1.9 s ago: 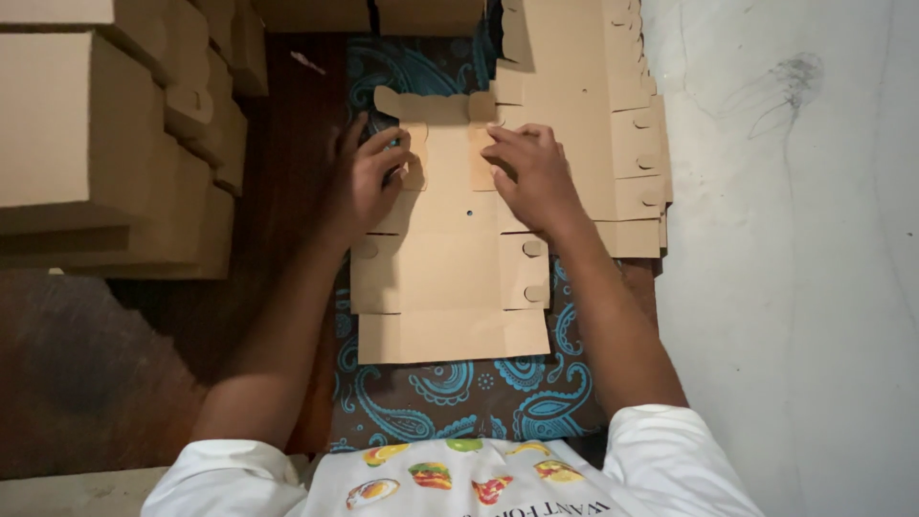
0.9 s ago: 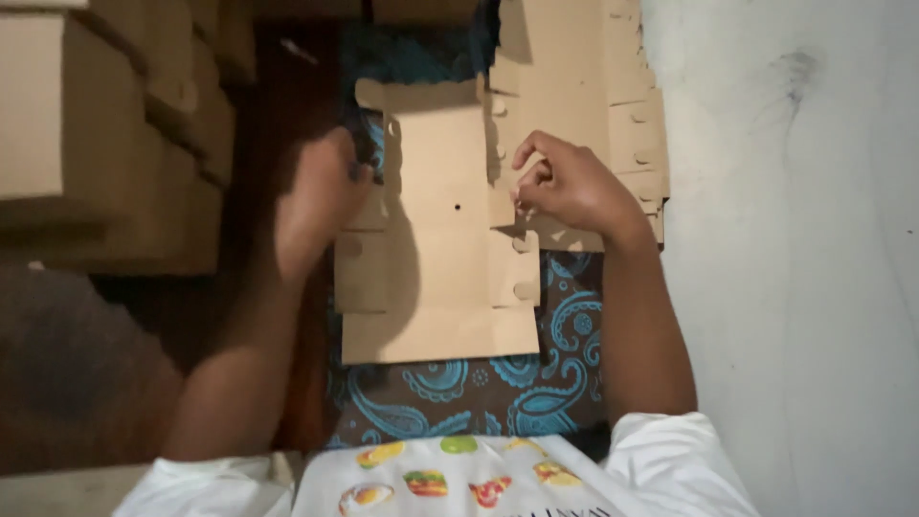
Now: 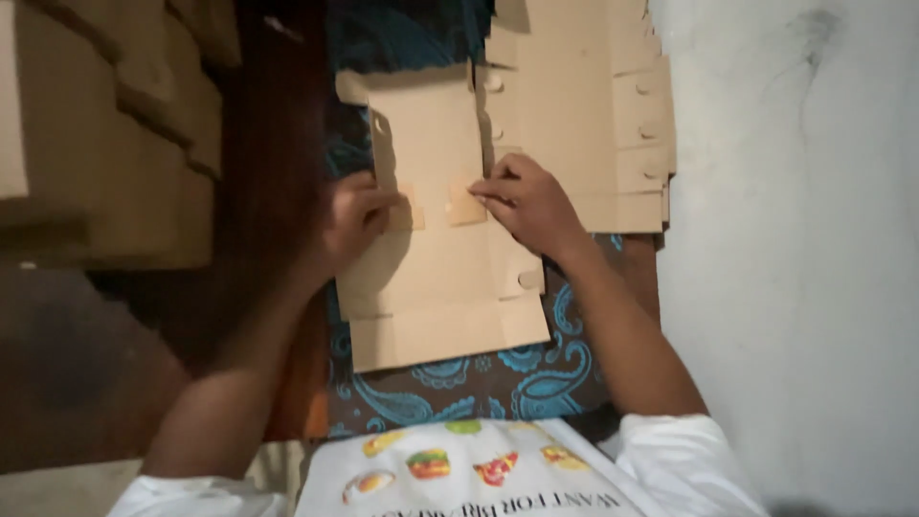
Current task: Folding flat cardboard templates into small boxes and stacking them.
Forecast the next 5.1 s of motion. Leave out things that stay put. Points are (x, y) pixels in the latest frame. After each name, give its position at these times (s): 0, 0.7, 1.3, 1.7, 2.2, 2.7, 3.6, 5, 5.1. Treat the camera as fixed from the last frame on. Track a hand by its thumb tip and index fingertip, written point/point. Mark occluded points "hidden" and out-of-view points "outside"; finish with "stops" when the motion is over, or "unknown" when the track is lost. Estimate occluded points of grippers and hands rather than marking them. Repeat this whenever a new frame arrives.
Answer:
brown cardboard box template: (434, 223) (436, 216) (437, 218) (441, 219) (437, 178) (434, 180) (432, 177) stops
left hand: (389, 207)/(387, 218) (388, 202)/(390, 197) (373, 247)/(372, 188) (356, 247)/(344, 192) (372, 193)/(357, 175) (398, 241)/(399, 226) (387, 252)/(391, 220) (379, 271)/(352, 267) (381, 282)/(354, 274)
right hand: (483, 199)/(474, 189) (485, 197)/(477, 183) (500, 217)/(499, 187) (523, 250)/(520, 211) (516, 187)/(527, 181) (479, 227)/(471, 215) (492, 252)/(478, 193) (493, 276)/(507, 249) (479, 285)/(501, 245)

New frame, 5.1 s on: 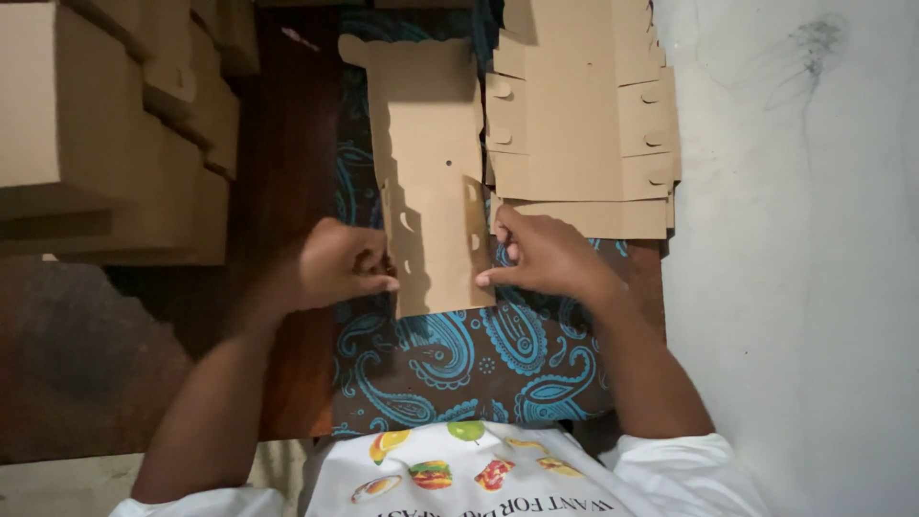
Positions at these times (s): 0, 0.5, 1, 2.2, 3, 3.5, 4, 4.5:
brown cardboard box template: (432, 180) (431, 180) (434, 169) (425, 161) (423, 162) (421, 166) (424, 167) (419, 184)
left hand: (388, 281)/(361, 272) (401, 285)/(358, 282) (390, 271)/(377, 253) (378, 290)/(370, 263) (382, 164)/(372, 117) (394, 126)/(388, 117) (472, 30)/(467, 2) (457, 67)/(455, 61)
right hand: (483, 285)/(505, 246) (480, 292)/(495, 253) (477, 283)/(493, 243) (517, 259)/(506, 231) (476, 144)/(473, 95) (471, 148)/(476, 105) (479, 141)/(481, 122) (496, 103)/(489, 79)

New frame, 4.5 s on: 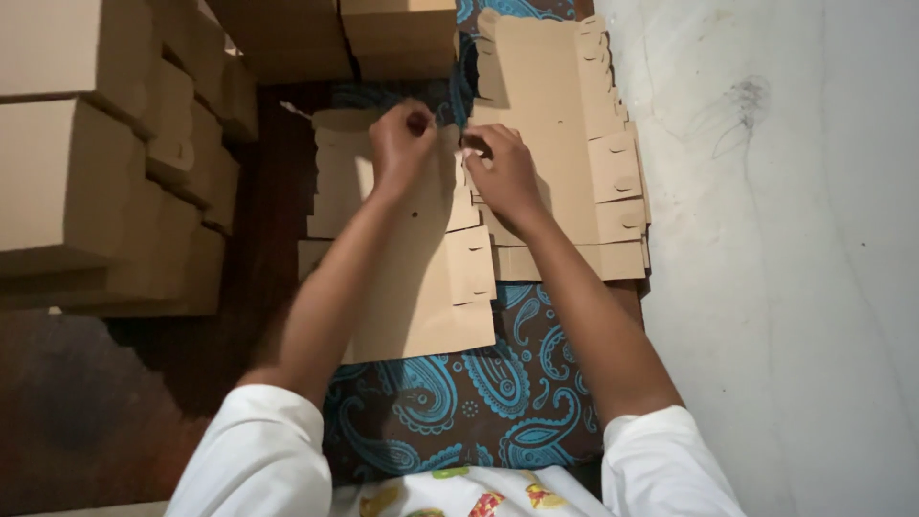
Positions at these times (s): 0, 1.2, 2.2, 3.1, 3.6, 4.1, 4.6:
left hand: (433, 128)/(432, 122) (439, 140)/(437, 131) (444, 150)/(439, 130) (442, 146)/(444, 129) (449, 150)/(441, 128) (446, 150)/(444, 132) (346, 133)/(326, 125)
right hand: (468, 157)/(460, 137) (456, 137)/(455, 107) (453, 140)/(460, 119) (450, 134)/(463, 114) (459, 134)/(454, 123) (444, 142)/(450, 114) (455, 139)/(455, 115)

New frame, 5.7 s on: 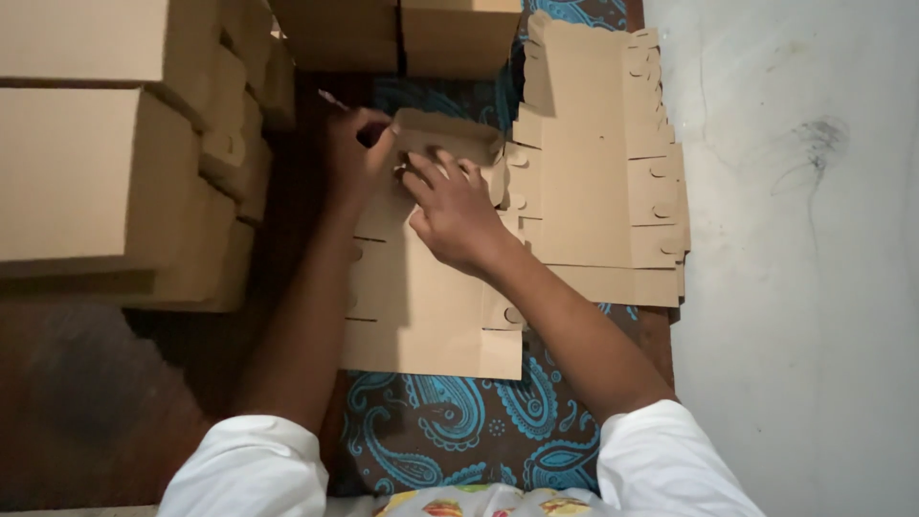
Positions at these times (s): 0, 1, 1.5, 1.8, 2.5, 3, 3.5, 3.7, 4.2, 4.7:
right hand: (422, 212)/(405, 180) (417, 196)/(401, 140) (416, 194)/(401, 141) (414, 196)/(406, 139) (416, 195)/(409, 143) (413, 199)/(403, 142) (406, 193)/(399, 144) (408, 191)/(404, 142) (414, 197)/(404, 144) (414, 198)/(403, 147)

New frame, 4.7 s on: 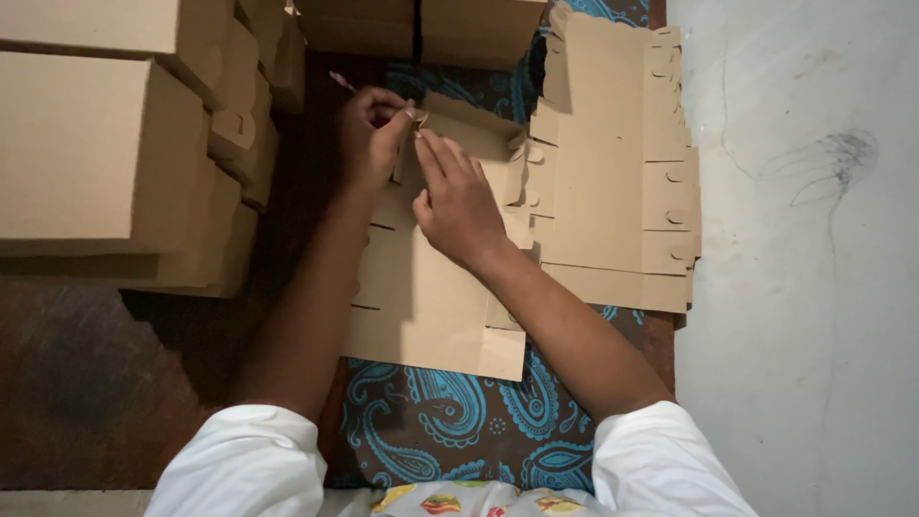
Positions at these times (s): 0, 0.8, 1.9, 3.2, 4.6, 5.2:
left hand: (415, 107)/(405, 107) (420, 117)/(409, 105) (417, 110)/(404, 104) (414, 116)/(421, 108) (492, 351)/(506, 278) (487, 259)/(490, 222)
right hand: (426, 192)/(418, 139) (427, 192)/(424, 130) (432, 198)/(426, 147) (427, 175)/(437, 119) (535, 209)/(527, 180) (517, 243)/(523, 215)

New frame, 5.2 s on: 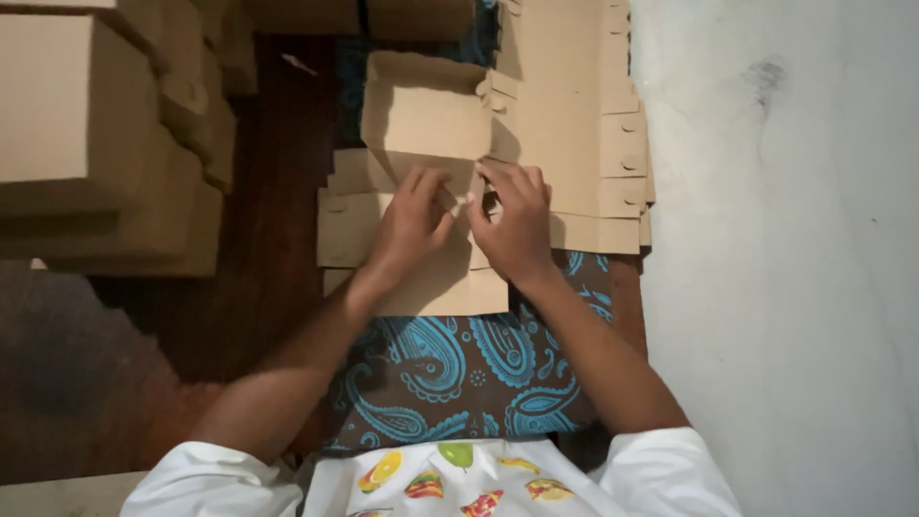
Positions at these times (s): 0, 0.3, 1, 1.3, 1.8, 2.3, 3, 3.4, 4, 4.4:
left hand: (449, 216)/(448, 179) (457, 221)/(470, 189) (467, 225)/(480, 186) (465, 225)/(479, 187) (464, 224)/(480, 184) (463, 224)/(480, 186) (468, 229)/(486, 199) stops
right hand: (474, 194)/(476, 166) (493, 211)/(480, 201) (499, 199)/(507, 166) (497, 202)/(501, 141) (510, 195)/(514, 144) (490, 203)/(488, 180) (484, 221)/(495, 181) (512, 197)/(516, 174) (484, 199)/(493, 183) (486, 199)/(495, 183)

